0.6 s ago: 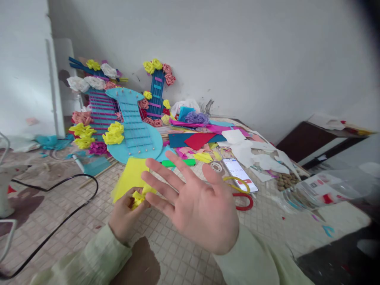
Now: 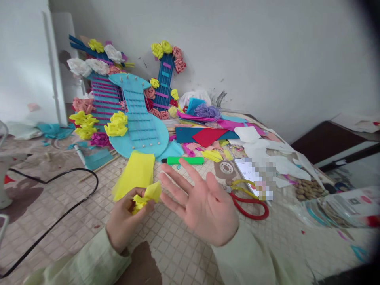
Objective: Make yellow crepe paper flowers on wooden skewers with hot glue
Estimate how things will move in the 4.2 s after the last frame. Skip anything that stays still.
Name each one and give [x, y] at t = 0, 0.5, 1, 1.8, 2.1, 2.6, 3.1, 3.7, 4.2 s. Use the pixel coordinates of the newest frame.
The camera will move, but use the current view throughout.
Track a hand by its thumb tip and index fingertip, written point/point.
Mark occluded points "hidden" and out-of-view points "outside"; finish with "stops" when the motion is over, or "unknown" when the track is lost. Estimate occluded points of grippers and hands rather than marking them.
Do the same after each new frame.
yellow crepe paper flower: [145, 198] [146, 199] [145, 199] [139, 198] [137, 197] [157, 215] [159, 214] [154, 221] [153, 225]
wooden skewer: hidden [165, 204] [164, 204] [161, 194] [180, 168] [157, 191] [158, 188] [157, 191] [158, 205]
right hand: [208, 170]/[182, 159] [182, 199]/[182, 166] [180, 197]/[181, 171] [173, 199]/[172, 205] [180, 193]/[179, 189] [167, 215]/[182, 218] [167, 205]/[170, 209] [174, 199]/[171, 204] [173, 204]/[178, 208]

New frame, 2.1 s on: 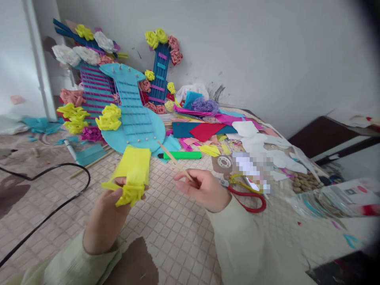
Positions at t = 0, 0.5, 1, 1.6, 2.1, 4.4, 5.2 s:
yellow crepe paper flower: [129, 192] [151, 210] [153, 209] [149, 216] [147, 220] [154, 219] [154, 211]
wooden skewer: [176, 162] [152, 186] [153, 182] [152, 185] [153, 200] [161, 201] [164, 194]
left hand: [127, 184]/[128, 183] [134, 195]/[159, 203] [151, 230]/[160, 196] [157, 207]/[156, 208] [155, 205]/[158, 199] [132, 224]/[161, 199] [161, 220]/[164, 208]
right hand: [175, 187]/[175, 184] [162, 209]/[177, 213] [162, 200]/[166, 204] [169, 193]/[166, 199] [168, 199]/[174, 203] [165, 203]/[164, 197] [168, 196]/[167, 191]

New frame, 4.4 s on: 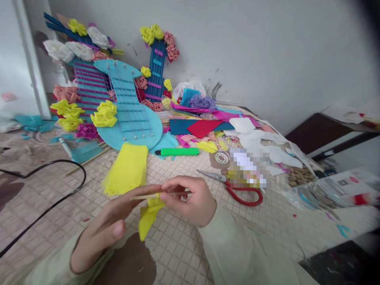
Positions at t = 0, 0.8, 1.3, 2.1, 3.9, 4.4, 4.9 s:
yellow crepe paper flower: [150, 212] [151, 205] [148, 205] [144, 203] [157, 185] [155, 185] [153, 182]
wooden skewer: [158, 195] [161, 188] [166, 191] [155, 190] [170, 180] [168, 179] hidden
white hot glue gun: hidden hidden hidden hidden outside [47, 224] [138, 242]
left hand: [127, 215]/[157, 193] [157, 214]/[161, 202] [159, 215]/[155, 206] [151, 200]/[151, 196] unknown
right hand: [162, 197]/[161, 191] [165, 191]/[163, 186] [162, 195]/[162, 188] [160, 195]/[155, 192] [173, 179]/[168, 184] [171, 180]/[166, 184] [169, 180]/[166, 185]

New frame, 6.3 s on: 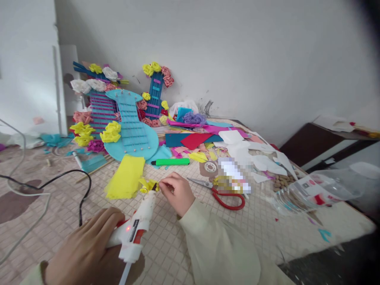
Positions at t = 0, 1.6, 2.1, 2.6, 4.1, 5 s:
yellow crepe paper flower: [147, 186] [150, 188] [150, 188] [148, 189] [139, 197] [138, 201]
wooden skewer: hidden [160, 184] [160, 185] [159, 185] [155, 194] [156, 195]
white hot glue gun: [135, 227] hidden hidden outside stops
right hand: [160, 184]/[157, 188] [162, 185]/[158, 189] [162, 184]/[158, 189] [161, 185]/[157, 190] [154, 195]/[151, 194] [150, 199]/[151, 194]

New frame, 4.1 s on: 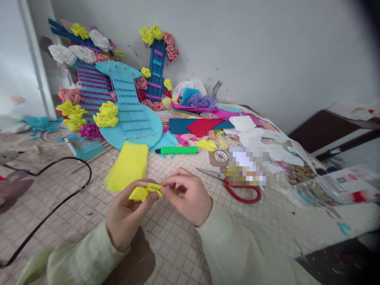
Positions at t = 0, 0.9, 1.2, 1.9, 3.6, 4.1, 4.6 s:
yellow crepe paper flower: [144, 192] [143, 197] [141, 195] [140, 190] [134, 189] [136, 188] [127, 184]
wooden skewer: [164, 188] [165, 190] [161, 189] [160, 190] [163, 198] [161, 196] [153, 186]
left hand: [155, 191]/[153, 191] [153, 195]/[156, 193] [152, 194]/[154, 192] [151, 189]/[152, 187] [147, 185]/[147, 189] [147, 185]/[146, 188] [137, 180]/[139, 183]

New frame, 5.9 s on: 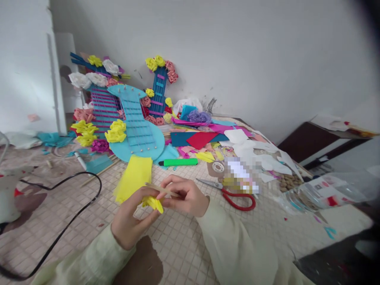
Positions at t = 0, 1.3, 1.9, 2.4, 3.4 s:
yellow crepe paper flower: [153, 203] [163, 208] [164, 214] [163, 214] [160, 215]
wooden skewer: [163, 190] [174, 188] [167, 179] [167, 179] [163, 183]
left hand: [158, 208]/[160, 197] [158, 199]/[159, 204] [162, 206]/[164, 206] [158, 207]/[162, 206] [164, 210]/[164, 205]
right hand: [161, 207]/[157, 201] [167, 197]/[167, 197] [163, 203]/[166, 196] [162, 206]/[168, 199] [164, 207]/[163, 181]

